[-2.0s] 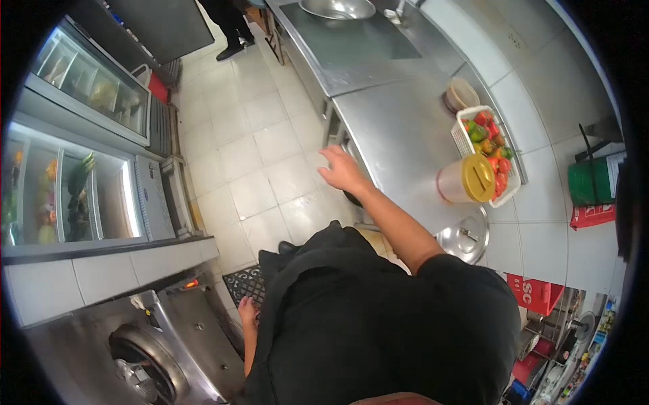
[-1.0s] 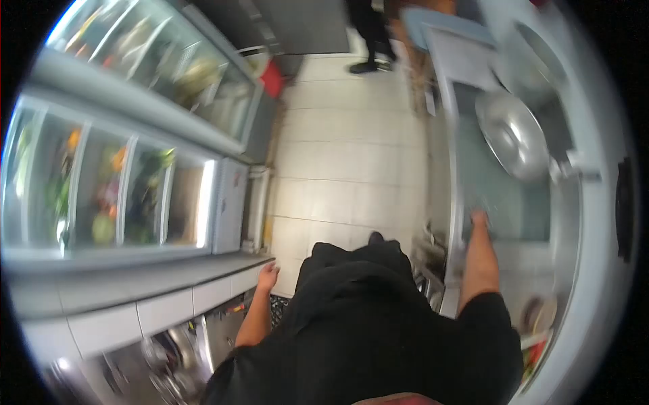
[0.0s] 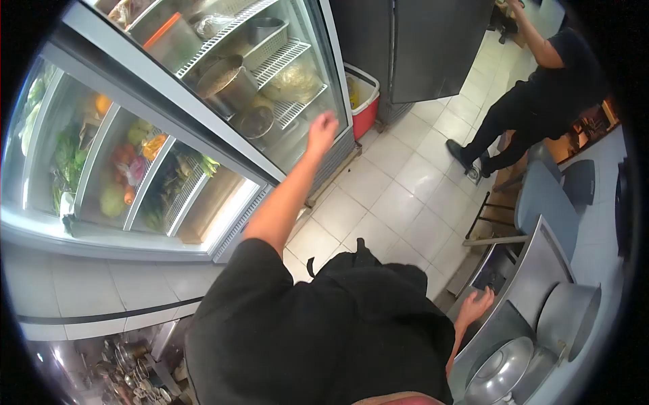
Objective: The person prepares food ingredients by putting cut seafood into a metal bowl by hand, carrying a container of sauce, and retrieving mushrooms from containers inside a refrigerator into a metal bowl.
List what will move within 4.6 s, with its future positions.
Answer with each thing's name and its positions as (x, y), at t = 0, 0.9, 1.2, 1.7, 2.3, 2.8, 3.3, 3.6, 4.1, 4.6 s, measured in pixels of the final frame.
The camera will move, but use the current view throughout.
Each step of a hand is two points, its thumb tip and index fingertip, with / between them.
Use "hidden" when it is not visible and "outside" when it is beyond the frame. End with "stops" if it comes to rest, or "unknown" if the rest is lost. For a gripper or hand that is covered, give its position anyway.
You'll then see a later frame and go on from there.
glass refrigerator door: (223, 81) (274, 55) (272, 60) (329, 69) (255, 154) (212, 200) (200, 162) stops
left hand: (335, 122)/(333, 115) outside outside outside (308, 231)/(311, 214) (285, 300)/(284, 294) (307, 201)/(309, 203) (314, 187)/(315, 190) (317, 195)/(318, 198) (341, 217)/(341, 219)
right hand: (477, 294)/(489, 288) (480, 159)/(480, 156) (474, 171)/(473, 171) (463, 164)/(462, 166) (425, 151)/(422, 150) (377, 108)/(373, 101) (350, 79)/(344, 70) (341, 70)/(336, 62) (296, 29)/(297, 23) (264, 27)/(267, 22)

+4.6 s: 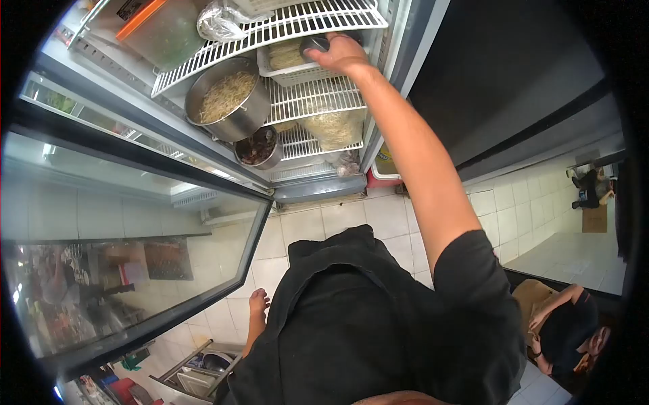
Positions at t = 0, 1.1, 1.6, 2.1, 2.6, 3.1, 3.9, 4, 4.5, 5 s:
small steel pot: (320, 45) (326, 46) (320, 49) (313, 99) (294, 189) (279, 211) (265, 233) (265, 237) (257, 247) (253, 242)
left hand: (264, 290)/(265, 289) (266, 292)/(265, 290) (264, 289)/(264, 287) (258, 237)/(259, 232) (262, 223)/(252, 200) (259, 235)/(243, 220) (252, 253)/(239, 247) (253, 256)/(240, 251) (246, 266)/(236, 262) (240, 261)/(231, 255)
right hand: (310, 53)/(328, 39) (309, 61)/(309, 52) (333, 62)/(323, 51) (329, 136)/(315, 133) (313, 217)/(301, 217) (297, 219)/(281, 213) (248, 160)/(244, 138) (247, 160)/(242, 138) (253, 136)/(252, 130) (254, 140)/(253, 135)

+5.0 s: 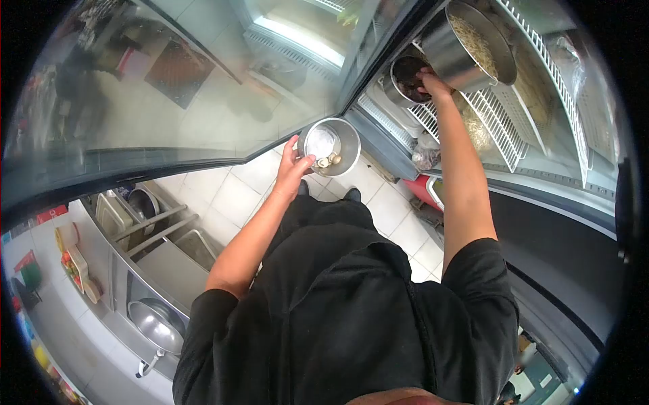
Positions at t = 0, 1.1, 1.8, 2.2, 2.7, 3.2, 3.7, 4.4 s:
small steel pot: (330, 147) (322, 141) (330, 164) (327, 164) (292, 183) (281, 191) (289, 202) (280, 202)
handful of dark mushrooms: (418, 79) (320, 144) (331, 168) (330, 169) (296, 190) (287, 195) (297, 204) (287, 207)
left hand: (313, 156)/(297, 137) (303, 151)/(290, 133) (315, 181)/(294, 164) (315, 184)/(292, 171) (281, 208)/(263, 195) (271, 214)/(257, 200) (279, 225)/(262, 212) (272, 224)/(257, 212)
right hand: (416, 74)/(417, 70) (370, 112)/(366, 109) (411, 62)/(411, 55) (388, 107)/(387, 102) (365, 97)/(363, 95) (423, 85)/(423, 80) (406, 64)/(407, 60) (295, 197)/(283, 194)

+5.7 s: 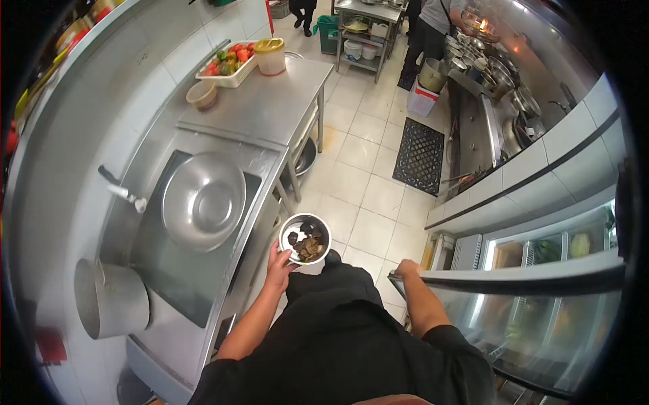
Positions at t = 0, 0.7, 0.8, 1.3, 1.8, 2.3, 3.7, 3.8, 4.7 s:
glass refrigerator door: (512, 319) (569, 302) hidden hidden hidden hidden hidden hidden hidden
small steel pot: (304, 239) (278, 169) (281, 164) (319, 117) (374, 74) (394, 55) (373, 21) (369, 18) (341, 18)
handful of dark mushrooms: (308, 244) (281, 174) (286, 169) (323, 122) (377, 78) (396, 59) (375, 22) (371, 20) (344, 19)
left hand: (289, 252)/(283, 239) (260, 180)/(258, 174) (262, 173)/(262, 168) (304, 119)/(304, 117) (363, 71)/(363, 73) (385, 52)/(386, 54) (370, 19)/(365, 23) (365, 17)/(362, 21) (341, 16)/(337, 20)
right hand: (399, 272)/(404, 268) (370, 219)/(370, 218) (354, 198)/(357, 197) (405, 170)/(403, 173) (424, 104)/(423, 106) (436, 121)/(438, 125) (407, 34)/(408, 36) (406, 28)/(407, 31) outside/(378, 2)

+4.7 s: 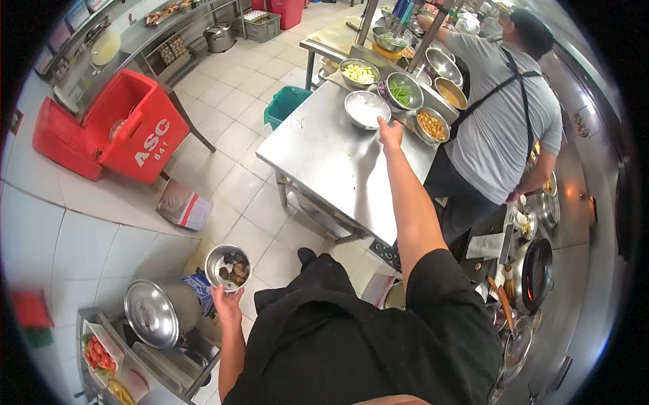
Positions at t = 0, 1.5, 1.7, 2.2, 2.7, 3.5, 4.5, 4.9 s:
small steel pot: (228, 267) (237, 218) (231, 225) (229, 230) (229, 226) (323, 115) (353, 105) (333, 112)
steel bowl with white residue: (367, 108) (329, 129) (334, 129) (367, 95) (384, 121) stops
shiny steel mixing bowl: (364, 123) (327, 130) (324, 127) (324, 127) (324, 127) (324, 127) (331, 127) (315, 140)
handful of dark mushrooms: (235, 269) (243, 221) (239, 227) (237, 231) (236, 227) hidden (331, 136) (320, 146)
left hand: (219, 286)/(217, 278) (228, 238)/(227, 230) (224, 245)/(223, 236) (221, 250)/(222, 243) (223, 245)/(219, 239) (257, 165)/(248, 156) (317, 135)/(311, 139) (308, 150)/(307, 153)
right hand: (379, 119)/(392, 123) (352, 125)/(355, 127) (357, 119)/(360, 122) (392, 103)/(391, 107) (383, 144)/(381, 150) (345, 128)/(329, 134) (378, 112)/(362, 118) (343, 138)/(346, 129)

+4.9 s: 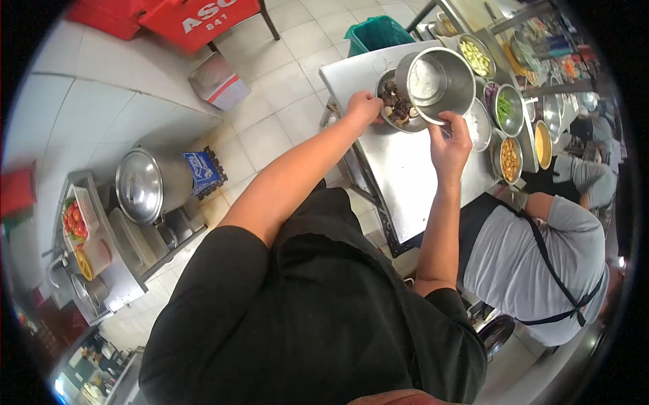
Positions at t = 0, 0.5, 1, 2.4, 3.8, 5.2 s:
small steel pot: (436, 85) (218, 147) (137, 289) (109, 303) (104, 333) hidden
shiny steel mixing bowl: (400, 103) (191, 203) (143, 309) (124, 342) (126, 356) (126, 364)
deep steel pot: hidden hidden (96, 292) (96, 292) (96, 292) (114, 356)
handful of dark mushrooms: (396, 106) (217, 179) (156, 284) (133, 328) (131, 338) (132, 355)
left hand: (382, 102)/(378, 105) (207, 197)/(208, 198) (164, 296)/(164, 296) (143, 337)/(144, 340) (140, 343)/(142, 347) (138, 360)/(138, 361)
right hand: (431, 123)/(441, 117) (238, 186)/(236, 177) (153, 299)/(144, 294) (104, 300)/(102, 302) (110, 333)/(109, 331) (110, 365)/(108, 363)

